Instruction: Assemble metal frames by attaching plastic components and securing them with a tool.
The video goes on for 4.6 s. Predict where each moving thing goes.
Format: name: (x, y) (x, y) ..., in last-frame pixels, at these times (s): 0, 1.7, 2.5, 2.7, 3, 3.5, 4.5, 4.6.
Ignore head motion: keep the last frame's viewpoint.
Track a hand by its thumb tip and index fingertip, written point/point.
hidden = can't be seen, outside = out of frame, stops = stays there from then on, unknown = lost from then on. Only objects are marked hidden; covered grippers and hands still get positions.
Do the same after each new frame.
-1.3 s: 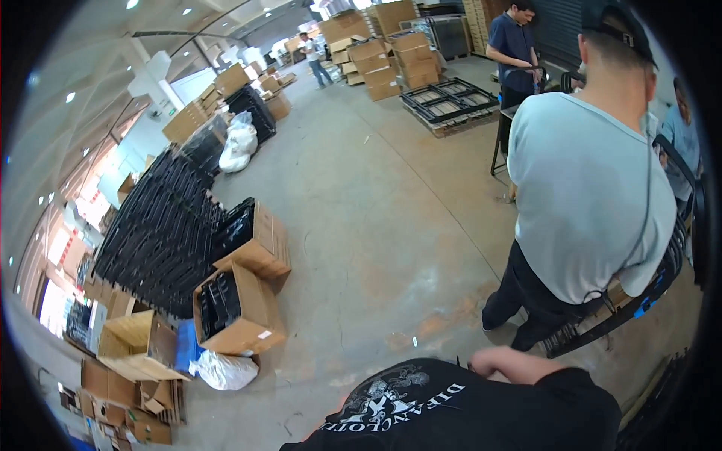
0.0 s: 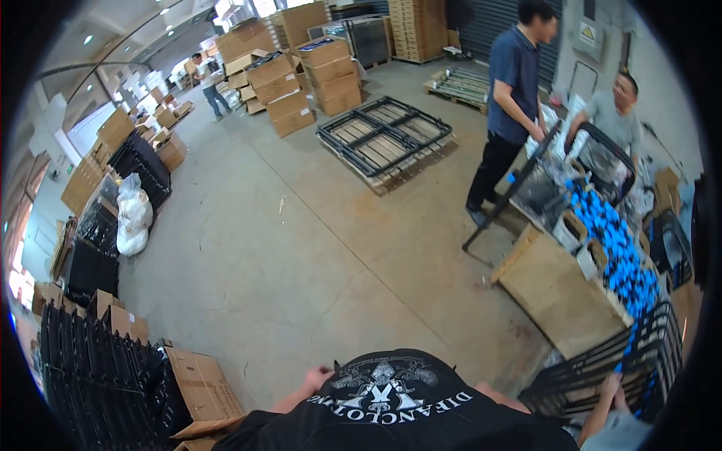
dark gray U-shaped metal frame: (395, 163) (395, 163) (411, 170) (408, 159) (392, 118) (357, 80) (321, 140) (324, 151)
left hand: (328, 370)/(325, 369) (325, 162)/(324, 165) (319, 183)/(316, 188) (323, 173)/(320, 179) (340, 149)/(341, 153) (318, 152)/(318, 156) (337, 123)/(338, 127) (355, 132)/(360, 136)
right hand: (509, 378)/(515, 371) (396, 129)/(396, 130) (410, 154)/(412, 160) (408, 144)/(407, 147) (394, 103)/(395, 104) (346, 78)/(349, 77) (328, 112)/(325, 116) (338, 121)/(336, 125)

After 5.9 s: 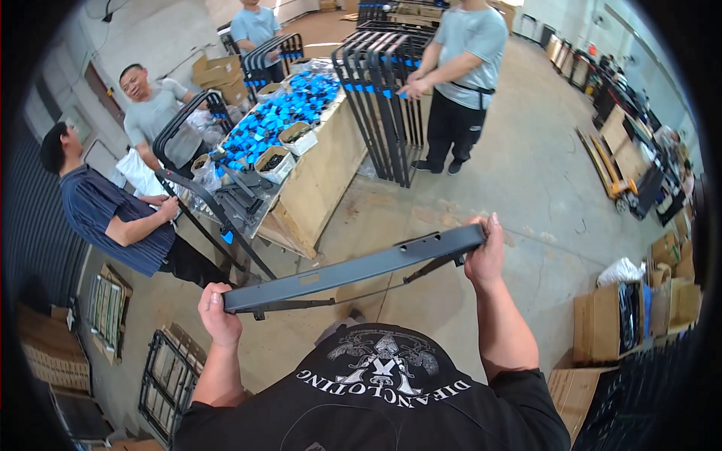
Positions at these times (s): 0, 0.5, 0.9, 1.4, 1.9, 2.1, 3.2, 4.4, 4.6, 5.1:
dark gray U-shaped metal frame: (355, 271) (336, 195) (317, 176) (282, 168) (266, 165) (268, 168) (279, 152) (274, 157) stops
left hand: (216, 292)/(227, 299) (225, 222)/(232, 229) (240, 200)/(250, 205) (233, 183)/(242, 186) (218, 182)/(227, 185) (221, 174)/(223, 178) (244, 133)/(243, 152) stops
right hand: (496, 214)/(471, 231) (394, 102)/(387, 117) (347, 85)/(344, 94) (305, 89)/(309, 96) (295, 94)/(296, 104) (318, 96)/(317, 102) (291, 156)/(290, 156) (292, 136)/(288, 137) (291, 136)/(286, 136) (274, 160)/(274, 162)

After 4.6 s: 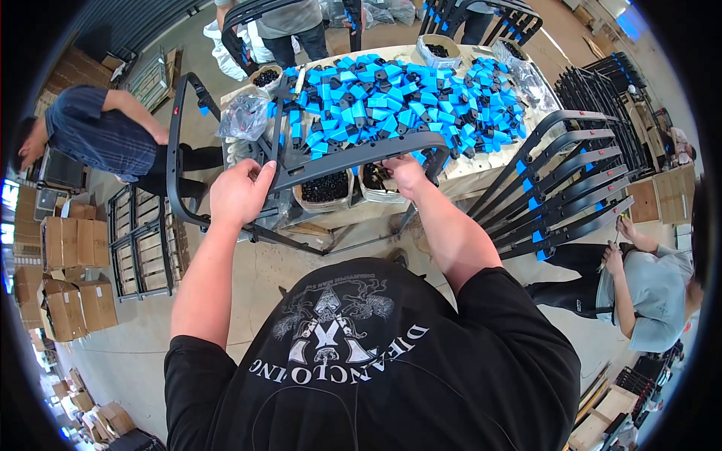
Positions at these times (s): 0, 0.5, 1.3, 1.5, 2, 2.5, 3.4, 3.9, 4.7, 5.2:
dark gray U-shaped metal frame: (347, 159) (339, 164) (333, 175) stops
blue and black plastic clip: hidden hidden hidden hidden hidden hidden (366, 85) (391, 225) (383, 240) (413, 236)
blue and black plastic clip: hidden hidden hidden hidden hidden hidden (389, 101) (410, 217) (357, 230) (391, 240)
handful of small black bolts and nuts: (384, 173) (372, 180) (354, 194) (347, 198) (449, 254) (478, 281) (485, 250) (420, 227) hidden hidden
left hand: (271, 166)/(258, 179) (271, 168)/(257, 181) (272, 170)/(258, 181) (272, 169)/(258, 178) (329, 110)/(317, 111) (358, 114)/(355, 92) (363, 79)/(374, 93) (394, 241)/(403, 219) (360, 239)/(355, 230) (414, 229)/(416, 220)
right hand: (385, 163)/(381, 155) (333, 178)/(332, 178) (344, 156)/(333, 157) (338, 186)/(337, 194) (441, 234)/(443, 249) (478, 265)/(476, 276) (485, 235)/(481, 243) (412, 203)/(411, 223) (397, 230)/(398, 238) (418, 225)/(417, 222)

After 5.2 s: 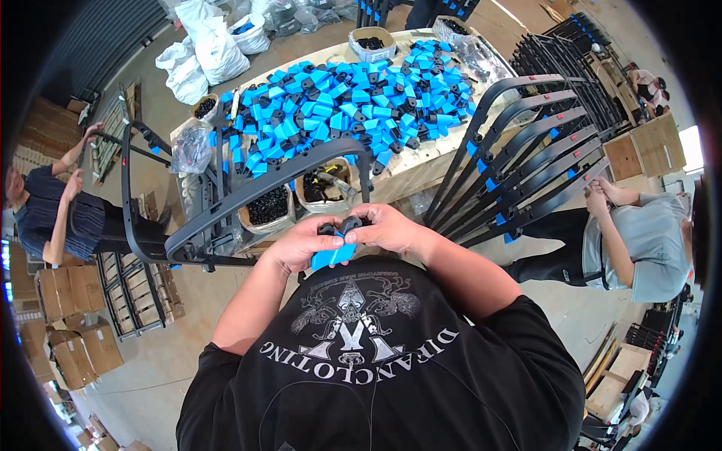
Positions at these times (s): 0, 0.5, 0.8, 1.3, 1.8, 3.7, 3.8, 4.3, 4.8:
blue and black plastic clip: (344, 248) (377, 228) (381, 223) (383, 218) (368, 223) (378, 200) (378, 200) (372, 188) (372, 188)
blue and black plastic clip: (323, 255) (353, 251) (359, 246) (367, 240) (352, 250) (366, 228) (365, 228) (361, 233) hidden
handful of small black bolts and nuts: hidden (396, 212) (395, 213) hidden hidden (391, 197) (390, 196) (392, 204) (387, 217)
left hand: (341, 242)/(349, 229) (370, 235)/(366, 230) (377, 226)/(370, 219) (383, 215)/(375, 215) (365, 224)/(356, 221) (376, 203)/(368, 199) (377, 203)/(368, 200) (366, 211)/(363, 214) (381, 217)/(377, 207)
right hand: (346, 236)/(348, 231) (394, 200)/(385, 208) (391, 196)/(385, 207) (386, 190)/(392, 193) (399, 196)/(409, 200) (377, 182)/(376, 187) (377, 183)/(377, 188) (385, 175)/(379, 198) (375, 191)/(366, 214)

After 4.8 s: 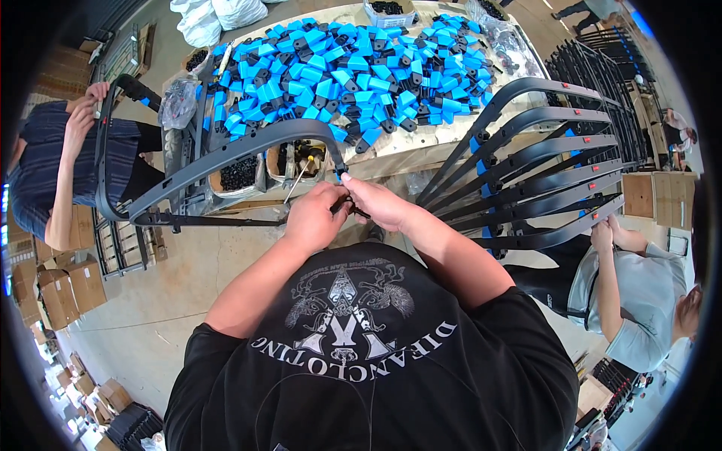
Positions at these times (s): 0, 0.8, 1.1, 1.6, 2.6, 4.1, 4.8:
left hand: (347, 207)/(345, 195) (332, 188)/(329, 186) (329, 169)/(332, 177) (333, 174)/(333, 178) (332, 175)/(331, 175) (331, 171)/(331, 174) (328, 171)/(329, 179)
right hand: (346, 176)/(333, 199) (344, 180)/(345, 184) (346, 174)/(353, 170) stops

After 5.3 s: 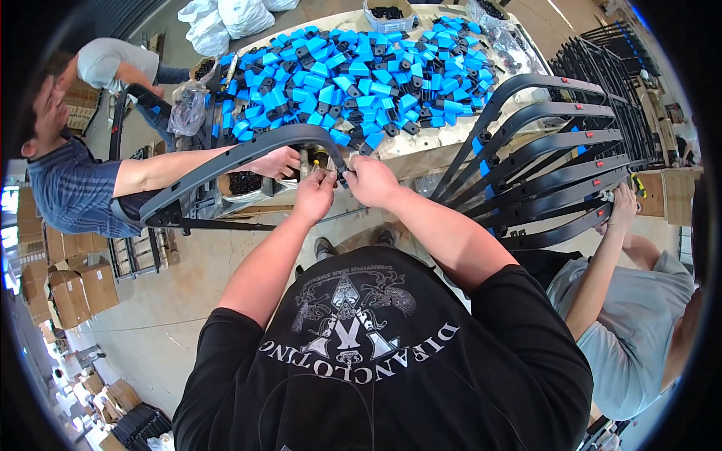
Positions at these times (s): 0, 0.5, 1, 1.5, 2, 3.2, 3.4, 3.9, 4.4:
blue and black plastic clip: (283, 230) (246, 245) (214, 259) (210, 244) (208, 236) (185, 233) (185, 233) (198, 231) (200, 230)
left hand: (334, 174)/(336, 184) (295, 244)/(295, 230) (194, 236)/(199, 240) (191, 234)/(196, 235) (188, 228)/(192, 232) (194, 254)/(191, 244) (195, 253)/(191, 247) (190, 240)/(190, 238) (192, 232)/(194, 235)
right hand: (348, 177)/(356, 173) (307, 188)/(282, 211) (210, 273)/(215, 258) (208, 252)/(212, 248) (206, 247)/(209, 235) (195, 225)/(190, 239) (197, 230)/(192, 239) (203, 234)/(206, 229) (201, 225)/(207, 230)

